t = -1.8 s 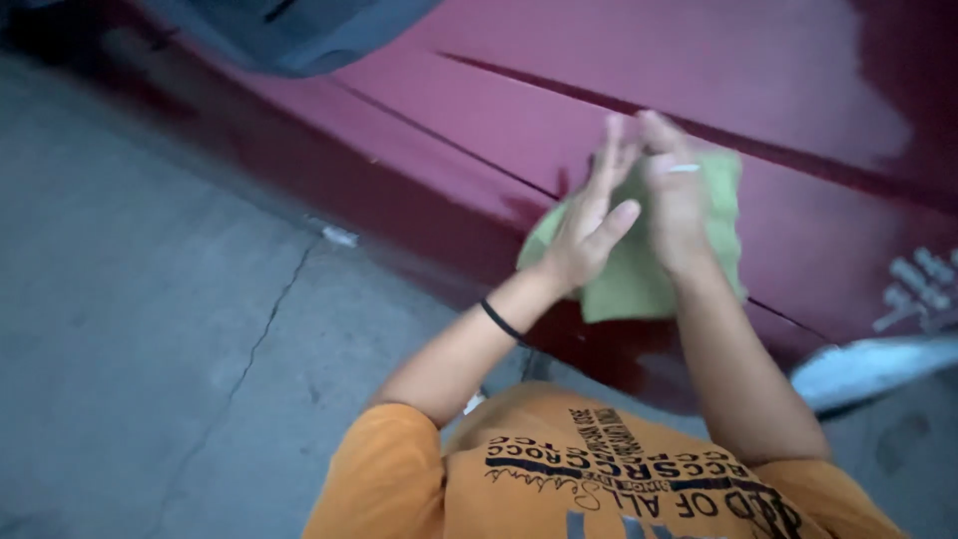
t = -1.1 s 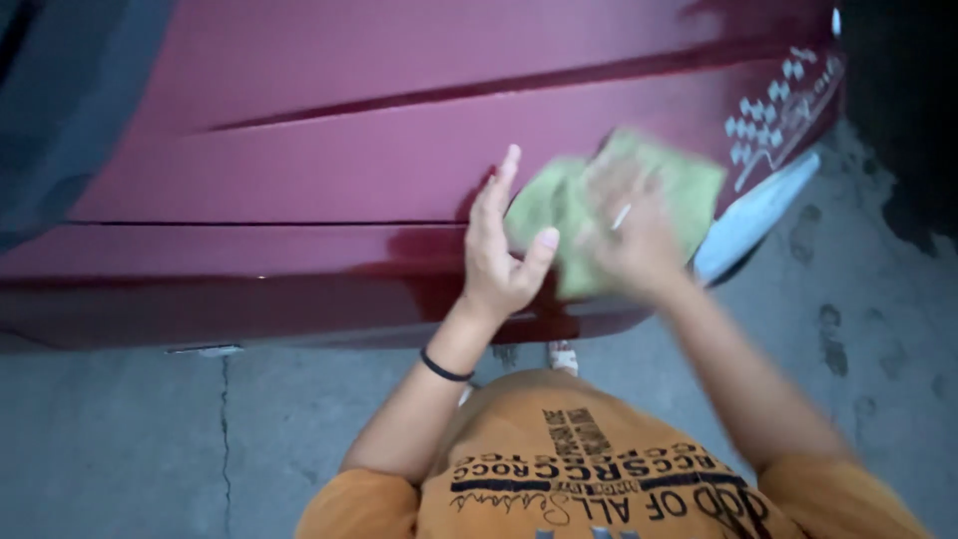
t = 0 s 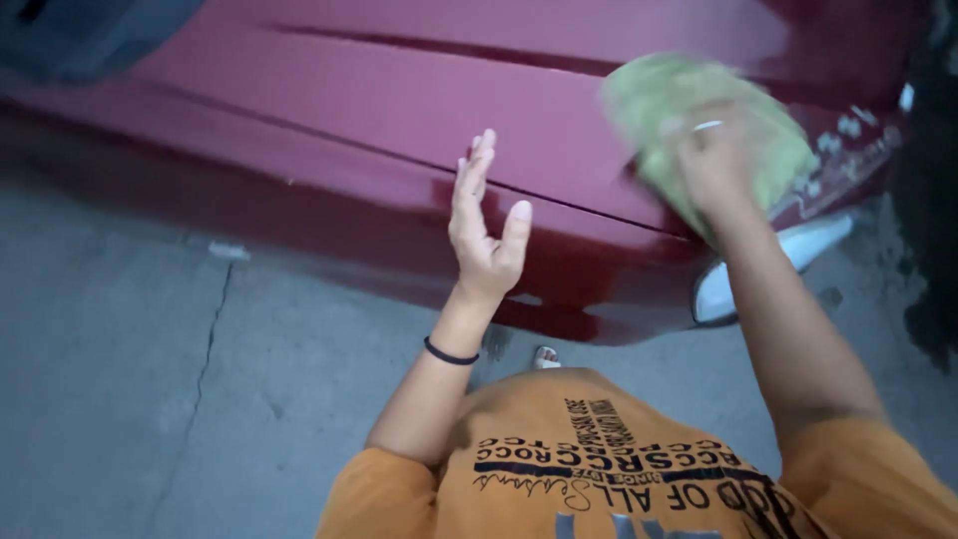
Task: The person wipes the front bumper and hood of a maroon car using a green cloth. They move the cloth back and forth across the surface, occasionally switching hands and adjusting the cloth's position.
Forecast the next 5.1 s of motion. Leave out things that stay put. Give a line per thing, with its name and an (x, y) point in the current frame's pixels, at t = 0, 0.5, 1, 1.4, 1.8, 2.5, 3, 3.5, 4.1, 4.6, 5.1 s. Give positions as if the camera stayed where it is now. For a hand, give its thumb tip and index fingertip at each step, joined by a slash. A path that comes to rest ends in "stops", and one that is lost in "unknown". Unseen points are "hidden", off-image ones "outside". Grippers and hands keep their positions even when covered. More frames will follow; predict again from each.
green cloth: (704, 142) (530, 178) (376, 198) (386, 167) (580, 235) (738, 182) (679, 301) (717, 181) (798, 147) (779, 160) (726, 128)
left hand: (520, 204)/(485, 151) (399, 221)/(353, 186) (302, 267)/(267, 245) (298, 248)/(262, 227) (430, 197)/(397, 154) (643, 224)/(645, 166) (666, 235)/(672, 176) (667, 219)/(668, 160) (632, 215)/(622, 160) (615, 213)/(602, 159) (626, 199)/(613, 143)
right hand: (664, 134)/(695, 95) (471, 242)/(442, 206) (393, 250)/(350, 224) (377, 223)/(336, 177) (524, 279)/(518, 219) (727, 175)/(761, 145) (643, 251)/(670, 234) (716, 163)/(754, 123) (763, 130)/(814, 80) (746, 125)/(791, 87) (711, 79)/(740, 41)

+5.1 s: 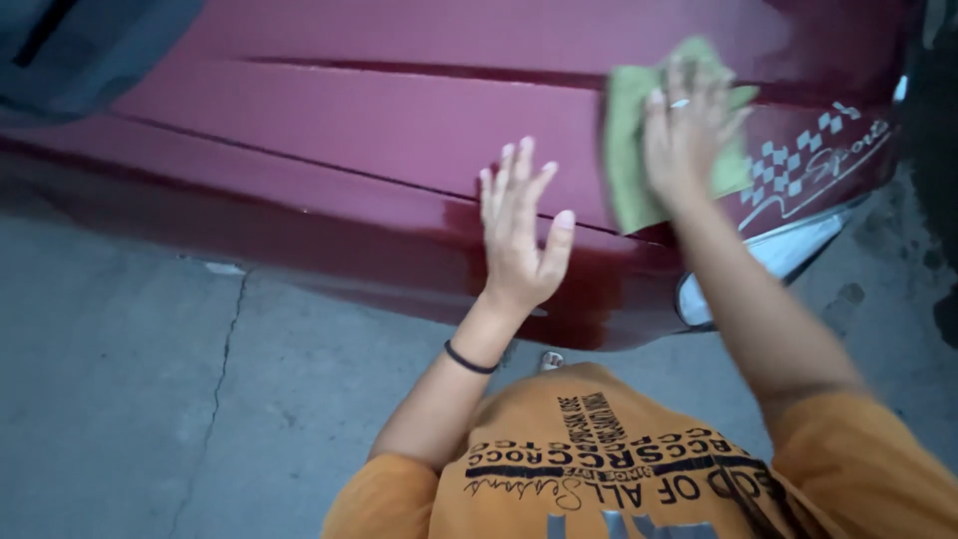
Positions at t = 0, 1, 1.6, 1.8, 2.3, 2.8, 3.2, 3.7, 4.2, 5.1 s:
green cloth: (674, 138) (254, 158) (267, 144) (401, 167) (464, 176) (478, 172) (345, 133) (512, 178) (776, 163) (507, 176)
left hand: (565, 214)/(549, 162) (313, 138)/(308, 109) (335, 108)/(291, 60) (466, 189)/(444, 139) (530, 202)/(520, 149) (535, 186)/(512, 130) (411, 112)/(370, 67) (456, 180)/(431, 113) (437, 195)/(413, 136) (444, 200)/(417, 135)
right hand: (653, 93)/(679, 55) (598, 119)/(599, 87) (610, 121)/(616, 92) (621, 128)/(628, 99) (632, 118)/(631, 93) (630, 125)/(612, 106) (603, 128)/(581, 112) (509, 204)/(506, 147) (737, 151)/(781, 124) (497, 222)/(482, 172)

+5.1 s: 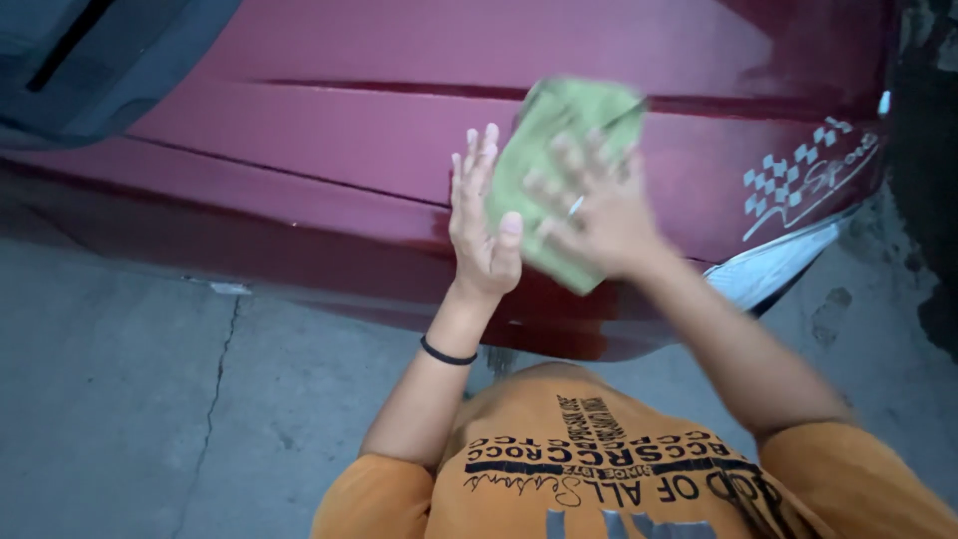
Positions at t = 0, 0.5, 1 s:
green cloth: (566, 183) (510, 161) (524, 102)
left hand: (511, 210)/(481, 142) (469, 207)/(448, 150) (495, 210)/(480, 172)
right hand: (544, 229)/(529, 178) (500, 222)/(475, 178) (531, 212)/(529, 173)

